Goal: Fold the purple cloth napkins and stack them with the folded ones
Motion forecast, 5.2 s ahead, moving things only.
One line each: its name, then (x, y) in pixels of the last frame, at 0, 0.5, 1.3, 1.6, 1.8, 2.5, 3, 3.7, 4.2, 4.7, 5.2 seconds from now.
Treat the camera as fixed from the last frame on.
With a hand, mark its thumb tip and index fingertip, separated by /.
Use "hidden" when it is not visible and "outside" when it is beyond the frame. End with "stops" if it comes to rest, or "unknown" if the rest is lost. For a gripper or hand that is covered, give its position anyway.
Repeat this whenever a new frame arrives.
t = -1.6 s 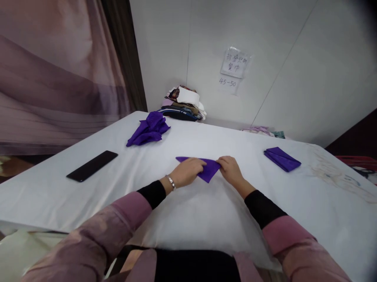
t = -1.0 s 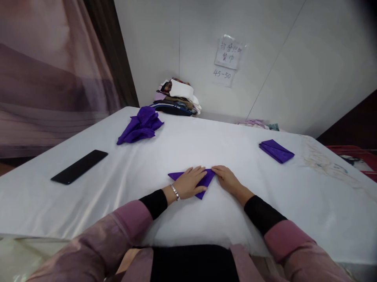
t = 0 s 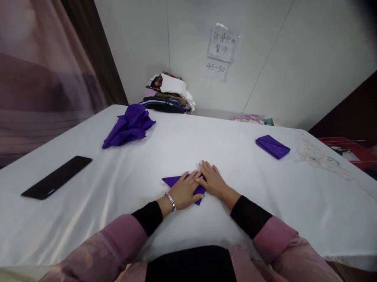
left hand: (203, 197)/(204, 177) (191, 198)/(187, 177) (172, 187)/(162, 173) (198, 191)/(192, 173) (198, 191)/(193, 173) (196, 191)/(193, 173) (195, 182)/(190, 169) (178, 169)/(174, 160) (179, 170)/(176, 161) (178, 170)/(175, 161) (179, 171)/(178, 162)
right hand: (195, 180)/(198, 165) (197, 183)/(198, 166) (197, 182)/(197, 166) (197, 182)/(198, 167) (193, 176)/(196, 163) (187, 170)/(191, 157) (193, 167)/(196, 156) (194, 166)/(196, 156) (181, 163)/(186, 153) (193, 163)/(196, 154) (197, 158)/(199, 153)

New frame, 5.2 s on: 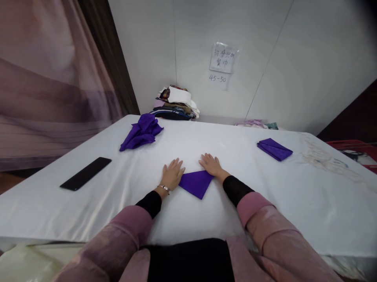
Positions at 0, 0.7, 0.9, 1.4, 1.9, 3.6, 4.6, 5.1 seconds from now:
purple cloth napkin: (197, 183) (202, 176) (203, 175) (196, 175) (197, 176) (198, 173) (232, 161) (258, 152)
left hand: (184, 170)/(183, 163) (188, 184)/(201, 176) (190, 182)/(201, 177) (184, 185)/(198, 175) (192, 172)/(196, 171) unknown
right hand: (200, 159)/(202, 155) (218, 175)/(217, 170) (219, 173)/(217, 166) (194, 194)/(192, 173) (194, 196)/(193, 173) (199, 194)/(198, 172) (252, 164)/(249, 161) (264, 155)/(264, 152)

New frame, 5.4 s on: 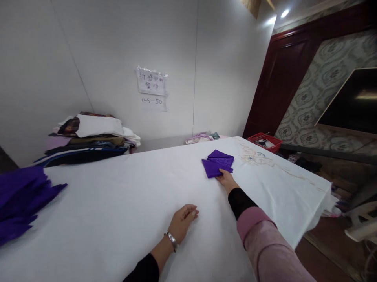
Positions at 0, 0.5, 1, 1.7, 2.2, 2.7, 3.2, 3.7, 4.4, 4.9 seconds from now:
purple cloth napkin: hidden hidden hidden hidden hidden hidden outside outside (124, 264) (121, 259)
left hand: (198, 212)/(197, 210) (197, 212)/(197, 211) (197, 212)/(196, 210) (197, 213)/(197, 211) (151, 227)/(154, 217) (70, 261)/(72, 241) outside outside outside outside/(111, 245)
right hand: (219, 167)/(220, 165) (220, 164)/(219, 165) (224, 171)/(221, 171) (222, 176)/(222, 170) (208, 184)/(209, 175) (195, 201)/(195, 191) outside outside/(129, 281) (141, 278)/(137, 244) (146, 262)/(131, 247)

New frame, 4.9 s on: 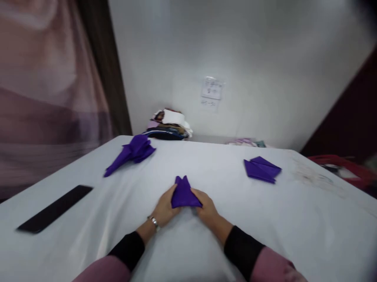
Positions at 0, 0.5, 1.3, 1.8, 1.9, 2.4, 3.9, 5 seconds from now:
purple cloth napkin: (184, 195) (182, 192) (171, 184) (173, 194) (172, 196) (177, 195) (183, 196) (151, 162)
left hand: (182, 206)/(179, 185) (180, 198)/(177, 183) unknown
right hand: (197, 205)/(191, 191) (187, 209)/(188, 188) (184, 196)/(175, 185) (183, 214)/(181, 199) (184, 216)/(182, 201) (195, 192)/(192, 192) (194, 205)/(190, 203) (186, 180)/(184, 177)

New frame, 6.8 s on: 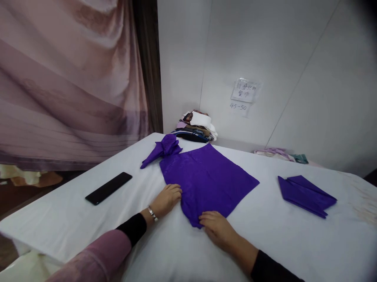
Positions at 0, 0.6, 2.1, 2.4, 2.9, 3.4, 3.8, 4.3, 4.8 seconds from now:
purple cloth napkin: (207, 182) (216, 213) (223, 195) (221, 193) (220, 190) stops
left hand: (182, 199)/(184, 203) (154, 245)/(172, 238) (187, 168)/(187, 163) (188, 168)/(187, 163) (189, 166)/(187, 162) (195, 169)/(193, 164) (209, 197)/(210, 187) (211, 196)/(208, 184) (209, 178)/(207, 170)
right hand: (205, 228)/(197, 225) (291, 276)/outside (261, 192)/(262, 186) (261, 191)/(263, 185) (265, 191)/(266, 185) (249, 191)/(249, 182) (204, 206)/(209, 191) (258, 228)/(264, 214) (217, 184)/(224, 177)

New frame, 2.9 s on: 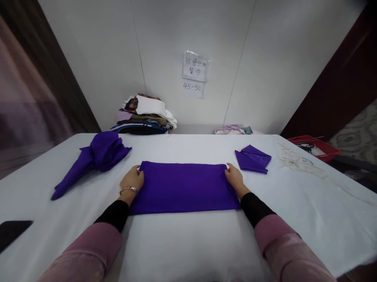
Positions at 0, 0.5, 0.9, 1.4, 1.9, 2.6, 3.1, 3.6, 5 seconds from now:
left hand: (142, 171)/(140, 166) (151, 172)/(148, 167) (174, 199)/(174, 186) (177, 196)/(172, 184) (171, 176)/(167, 168) unknown
right hand: (227, 170)/(226, 164) (213, 176)/(212, 167) (168, 214)/(173, 193) (225, 209)/(228, 192) (180, 182)/(187, 170) (209, 172)/(215, 165) (215, 174)/(220, 166) (215, 174)/(220, 166) (218, 198)/(224, 185)

